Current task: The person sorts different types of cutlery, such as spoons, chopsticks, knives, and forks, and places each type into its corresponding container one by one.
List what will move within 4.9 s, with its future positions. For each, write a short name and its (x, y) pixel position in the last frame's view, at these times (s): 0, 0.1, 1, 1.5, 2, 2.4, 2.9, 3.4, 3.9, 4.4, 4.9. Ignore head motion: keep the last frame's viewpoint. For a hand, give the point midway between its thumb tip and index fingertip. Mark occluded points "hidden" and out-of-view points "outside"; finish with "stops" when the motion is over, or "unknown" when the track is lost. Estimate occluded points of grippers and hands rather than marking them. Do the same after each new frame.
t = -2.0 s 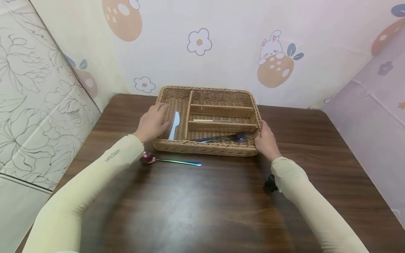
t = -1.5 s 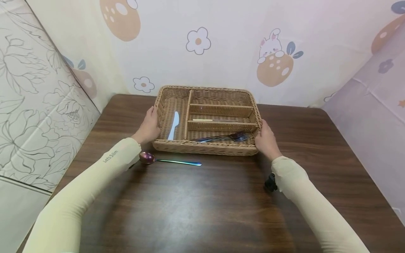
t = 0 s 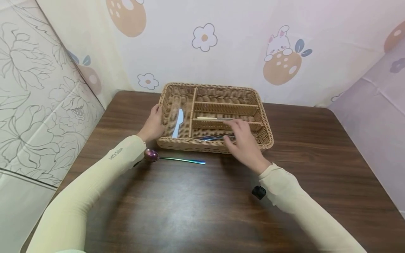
iridescent long-handled metal spoon: (175, 160) (175, 160) (175, 160) (175, 160) (174, 161) (173, 162) (175, 160) (180, 149) (192, 140) (197, 137) (197, 133)
left hand: (165, 114) (165, 114) (165, 114) (166, 114) (165, 114) (165, 114) (169, 112) (190, 135) (197, 142) (198, 138) (196, 134)
right hand: (231, 129) (223, 133) (193, 161) (200, 162) (200, 160) (201, 162) (204, 160) (214, 152) (227, 141) (227, 133) (260, 116)

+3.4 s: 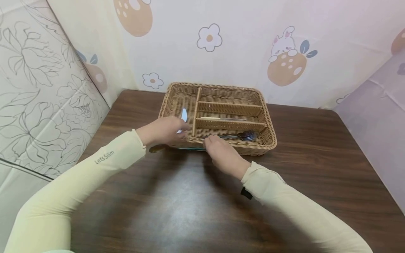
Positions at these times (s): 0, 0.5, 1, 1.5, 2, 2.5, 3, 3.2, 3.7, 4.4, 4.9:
iridescent long-handled metal spoon: (184, 148) (195, 139) (200, 136) (200, 132) (201, 129) (203, 122) (211, 102) (217, 95) (229, 89) (233, 98) (229, 103)
left hand: (193, 135) (200, 141) (201, 137) (200, 133) (201, 132) (205, 124) (214, 103) (220, 96) (231, 92) (236, 95) (232, 97)
right hand: (217, 151) (230, 141) (230, 132) (264, 117) (273, 121) (274, 123) stops

